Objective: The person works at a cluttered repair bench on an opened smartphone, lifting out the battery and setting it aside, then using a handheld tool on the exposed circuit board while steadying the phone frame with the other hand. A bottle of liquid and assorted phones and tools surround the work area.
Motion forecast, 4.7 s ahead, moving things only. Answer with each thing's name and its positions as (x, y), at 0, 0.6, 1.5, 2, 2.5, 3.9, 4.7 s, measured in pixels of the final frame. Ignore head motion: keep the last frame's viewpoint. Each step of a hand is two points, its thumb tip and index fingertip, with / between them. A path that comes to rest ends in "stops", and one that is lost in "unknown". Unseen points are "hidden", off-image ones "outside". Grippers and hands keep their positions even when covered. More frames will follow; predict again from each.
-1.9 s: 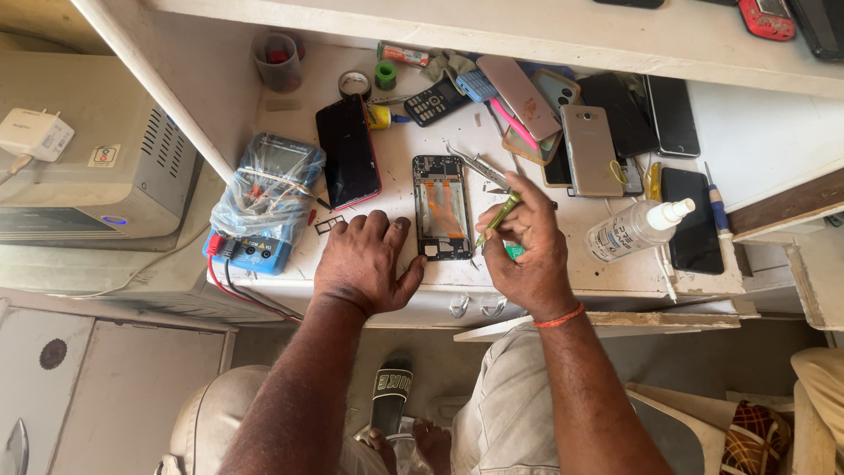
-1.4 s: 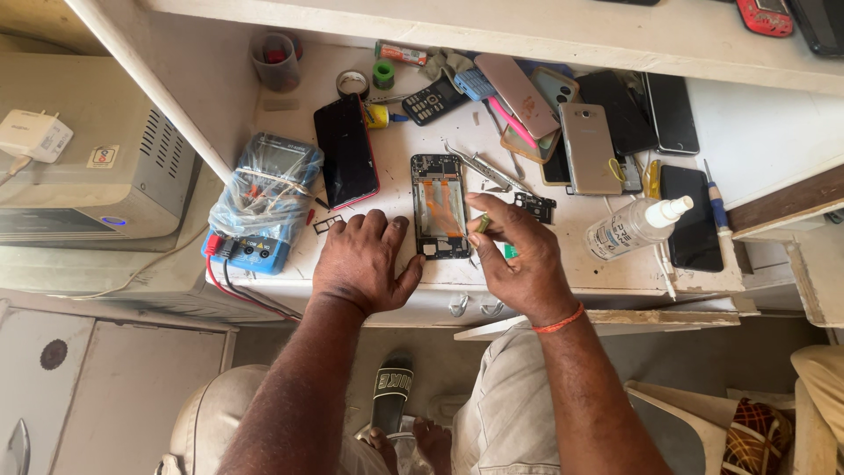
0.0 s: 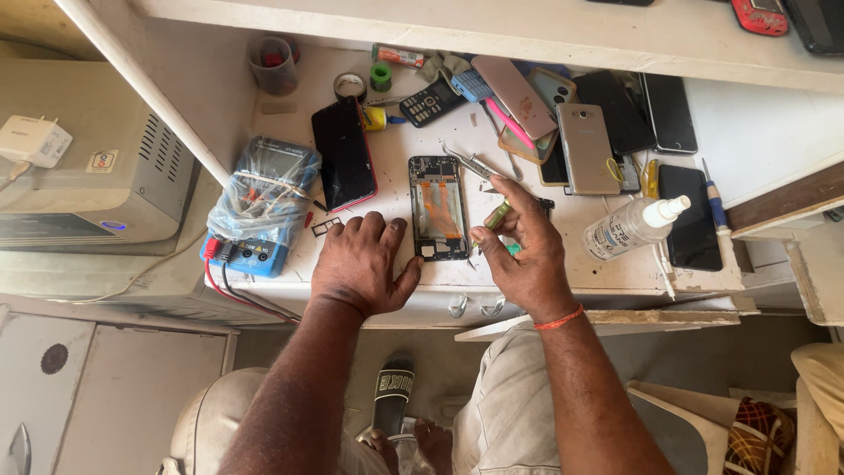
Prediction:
right hand: (475, 231)/(497, 175) (475, 233)/(485, 185) (471, 232)/(483, 184) (472, 230)/(484, 178) (476, 234)/(490, 177) (471, 238)/(482, 184) (474, 232)/(493, 178)

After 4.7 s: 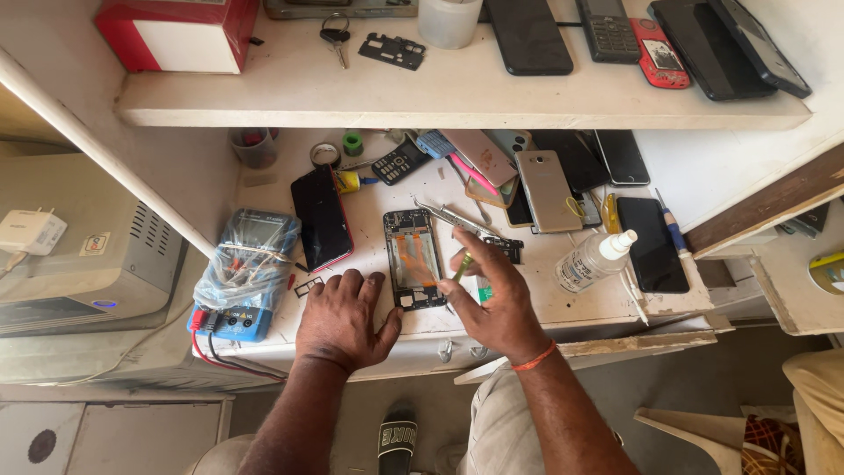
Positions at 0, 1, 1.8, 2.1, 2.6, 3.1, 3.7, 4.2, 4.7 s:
right hand: (450, 279)/(460, 228) (460, 271)/(475, 221) (456, 272)/(469, 226) (454, 273)/(464, 226) (449, 279)/(449, 233) (434, 276)/(442, 237) (437, 276)/(436, 244) (438, 278)/(438, 235) (440, 280)/(450, 231)

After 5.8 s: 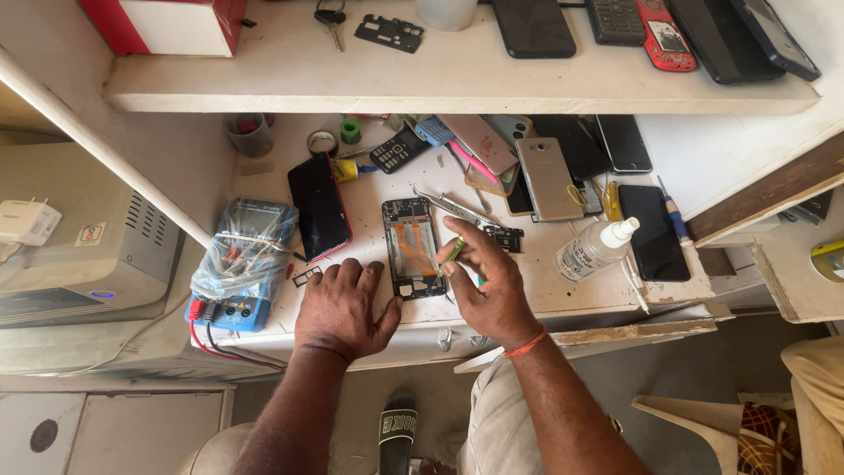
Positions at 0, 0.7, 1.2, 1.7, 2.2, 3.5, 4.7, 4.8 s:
right hand: (444, 265)/(447, 219) (445, 265)/(453, 214) (445, 263)/(455, 211) (447, 261)/(456, 212) (442, 258)/(455, 213) (444, 258)/(454, 213) (447, 256)/(460, 208) (449, 255)/(464, 206)

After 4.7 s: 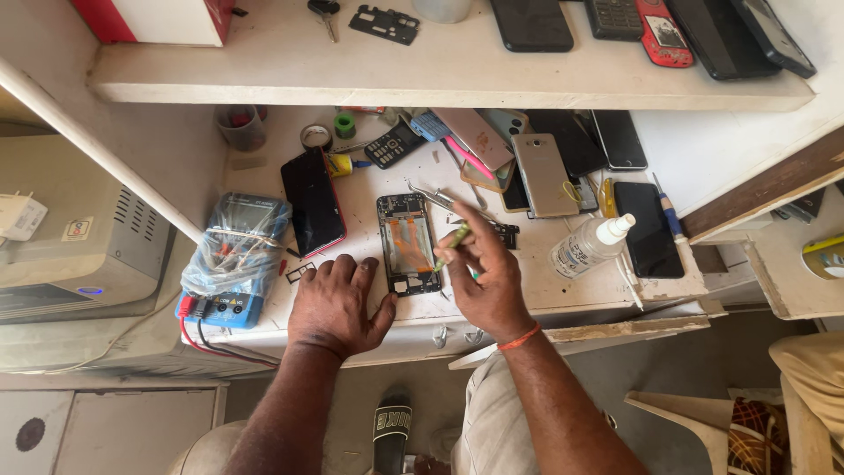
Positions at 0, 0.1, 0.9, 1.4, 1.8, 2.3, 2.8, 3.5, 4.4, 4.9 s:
green precision screwdriver: (452, 244) (455, 240) (459, 242) (445, 251) (434, 257) (431, 257) (441, 252) (439, 255) (445, 249) (444, 247)
right hand: (442, 253)/(456, 204) (444, 251)/(460, 202) (444, 254)/(466, 203) (434, 262)/(449, 212) (426, 274)/(428, 224) (429, 267)/(422, 230) (433, 264)/(436, 219) (431, 267)/(437, 215) (435, 261)/(450, 206) (434, 260)/(445, 209)

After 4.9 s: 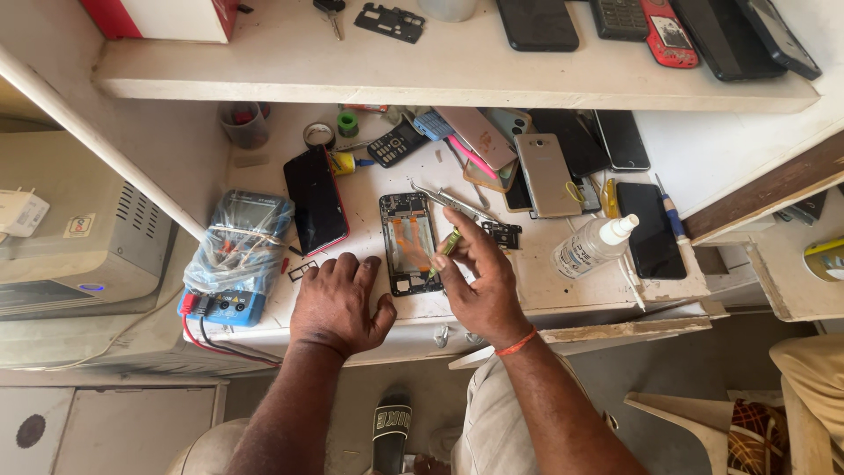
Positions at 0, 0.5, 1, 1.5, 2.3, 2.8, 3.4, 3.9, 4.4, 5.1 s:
green precision screwdriver: (447, 247) (449, 247) (442, 250) (442, 253) (440, 250) (431, 257) (441, 250) stops
right hand: (437, 260)/(448, 209) (436, 260)/(452, 212) (432, 266)/(444, 213) (433, 264)/(437, 215) (427, 268)/(439, 211) (423, 276)/(431, 217) (427, 268)/(444, 213) (431, 269)/(445, 210) (432, 264)/(451, 208) (434, 259)/(452, 208)

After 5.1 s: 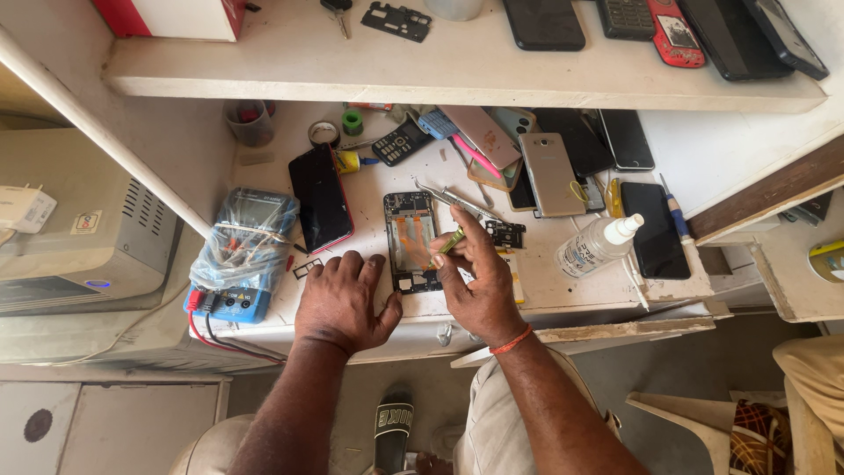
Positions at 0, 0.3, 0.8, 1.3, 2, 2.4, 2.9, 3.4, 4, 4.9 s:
green precision screwdriver: (448, 245) (448, 244) (446, 245) (436, 249) (433, 248) (426, 251) (440, 241) (443, 240) (437, 244) (444, 241)
right hand: (438, 257)/(457, 207) (437, 257)/(455, 207) (435, 258)/(451, 208) (419, 261)/(434, 214) (420, 259)/(426, 221) (425, 262)/(419, 221) (431, 255)/(442, 205) (427, 254)/(449, 201) (426, 259)/(440, 207) (432, 254)/(449, 203)

